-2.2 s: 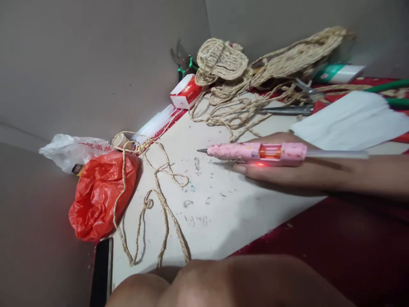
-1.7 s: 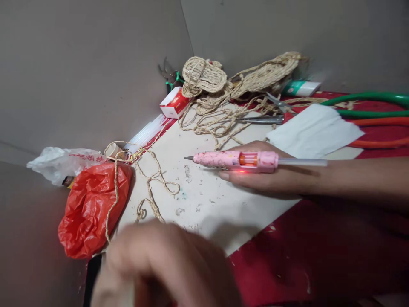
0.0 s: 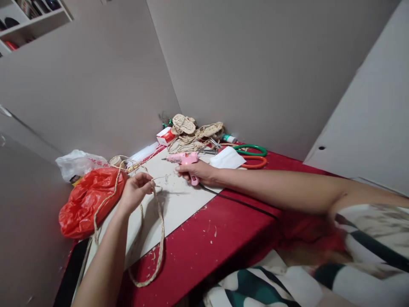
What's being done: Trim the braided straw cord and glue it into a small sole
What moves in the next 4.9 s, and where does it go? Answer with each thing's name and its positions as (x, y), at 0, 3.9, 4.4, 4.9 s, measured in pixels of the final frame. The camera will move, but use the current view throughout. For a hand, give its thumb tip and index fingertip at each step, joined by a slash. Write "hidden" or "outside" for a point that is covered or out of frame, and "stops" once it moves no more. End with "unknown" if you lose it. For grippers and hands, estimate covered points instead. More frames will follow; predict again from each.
pink hot glue gun: (187, 159) (188, 163) (189, 165) (182, 171)
braided straw cord: (162, 229) (203, 222) (202, 214) (196, 214)
right hand: (175, 171)/(179, 172) (179, 183)/(183, 177) (179, 187)/(183, 185) (178, 186)/(164, 174)

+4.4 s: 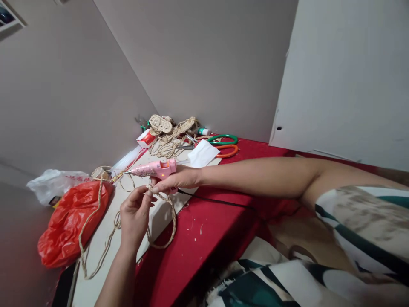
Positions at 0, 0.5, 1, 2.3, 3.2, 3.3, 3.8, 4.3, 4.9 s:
pink hot glue gun: (160, 169) (156, 176) (159, 179) (159, 155) (156, 173) (156, 173) (160, 177) (163, 189) (164, 194)
braided straw cord: (173, 217) (173, 219) (173, 219) (179, 225) (169, 231) (168, 232) (159, 233) (155, 232) (156, 230)
left hand: (152, 192)/(151, 189) (156, 196)/(152, 189) (153, 197)/(154, 189) (152, 191)/(149, 183) (161, 201)/(156, 202) (161, 202)/(156, 202) (147, 198)/(145, 198) (143, 199)/(143, 201) (145, 199)/(145, 202)
right hand: (152, 193)/(158, 190) (152, 193)/(139, 182) (151, 195)/(152, 189) (151, 177)/(157, 175) (154, 195)/(160, 192) (154, 194)/(160, 192) (156, 191)/(150, 189) (158, 201)/(165, 196) (159, 204)/(171, 196)

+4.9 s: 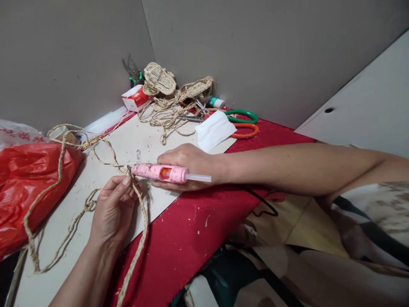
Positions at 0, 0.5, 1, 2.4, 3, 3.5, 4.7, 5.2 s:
pink hot glue gun: (161, 173) (165, 176) (166, 178) (163, 164) (159, 176) (162, 178) (166, 180) (166, 180)
braided straw cord: (145, 222) (145, 225) (147, 225) (142, 219) (138, 226) (143, 223) (147, 224) (146, 225)
left hand: (132, 179)/(130, 181) (130, 180)/(127, 182) (128, 178)/(126, 174) (125, 180)/(125, 175) (129, 182)/(128, 179) stops
right hand: (155, 187)/(170, 177) (158, 187)/(171, 177) (159, 190)/(171, 180) (156, 184)/(132, 173) (152, 192)/(162, 186) (155, 191)/(168, 183) (164, 187)/(173, 181) (164, 188)/(175, 181)

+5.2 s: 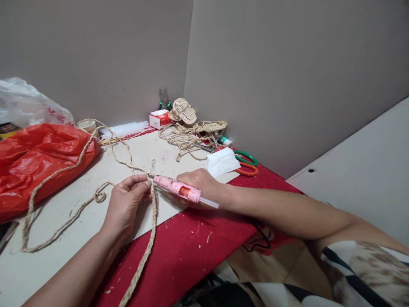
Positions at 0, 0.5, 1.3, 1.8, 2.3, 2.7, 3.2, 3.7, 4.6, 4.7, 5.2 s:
pink hot glue gun: (178, 189) (179, 189) (180, 162) (178, 164) (178, 164) (177, 165) (176, 164) (185, 163) stops
braided straw cord: (154, 223) (153, 223) (165, 223) (165, 223) (164, 228) (162, 230) (160, 232) (155, 245) (163, 219) (164, 220) (170, 228)
left hand: (153, 182)/(148, 180) (153, 182)/(148, 178) (167, 190)/(161, 184) (171, 189)/(166, 184) (176, 189)/(171, 183) (173, 190)/(170, 183) (173, 193)/(162, 187) (172, 196)/(168, 197) (166, 199)/(160, 191) (165, 195)/(161, 190) (171, 192)/(167, 189)
right hand: (175, 196)/(185, 192) (176, 197)/(186, 193) (169, 177)/(172, 180) (166, 180)/(170, 182) (165, 179)/(171, 181) (163, 180)/(169, 183) (163, 178)/(169, 182) (167, 176)/(178, 179) unknown

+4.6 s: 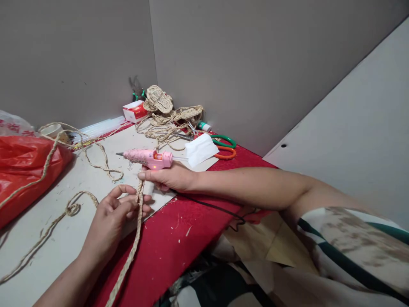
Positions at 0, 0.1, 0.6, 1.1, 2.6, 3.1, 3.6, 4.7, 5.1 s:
pink hot glue gun: (151, 159) (150, 159) (149, 162) (146, 166) (153, 161) (149, 163) (155, 151) (151, 157) (151, 160)
braided straw cord: (139, 223) (139, 225) (143, 233) (134, 236) (137, 240) (145, 232) (131, 228) (141, 243) (124, 235)
left hand: (140, 201)/(134, 194) (138, 199)/(135, 193) (143, 194)/(141, 191) (139, 193)/(138, 192) (142, 200)/(137, 185) (132, 190)/(133, 190) (116, 182)/(114, 186) (147, 201)/(143, 196) (128, 190)/(122, 185)

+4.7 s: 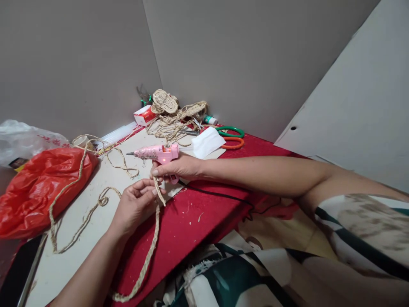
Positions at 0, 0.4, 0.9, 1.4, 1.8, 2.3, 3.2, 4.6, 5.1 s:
pink hot glue gun: (160, 153) (160, 157) (156, 176) (157, 178) (157, 181) (158, 179) (157, 178) (158, 172) (160, 172)
braided straw cord: (157, 222) (145, 220) (143, 222) (146, 220) (146, 221) (144, 223) (145, 222) (144, 217) (145, 215)
left hand: (160, 189)/(156, 187) (145, 183)/(140, 181) (140, 183)/(136, 180) (143, 186)/(141, 182) (143, 184)/(138, 179) (141, 183)/(136, 177) (142, 182)/(137, 182) stops
right hand: (152, 176)/(158, 174) (150, 173)/(143, 169) (152, 191)/(157, 192) (153, 189)/(162, 186) (157, 191)/(164, 186) (157, 190)/(162, 183) (155, 189)/(162, 184) (155, 182)/(165, 180) (154, 183)/(162, 181)

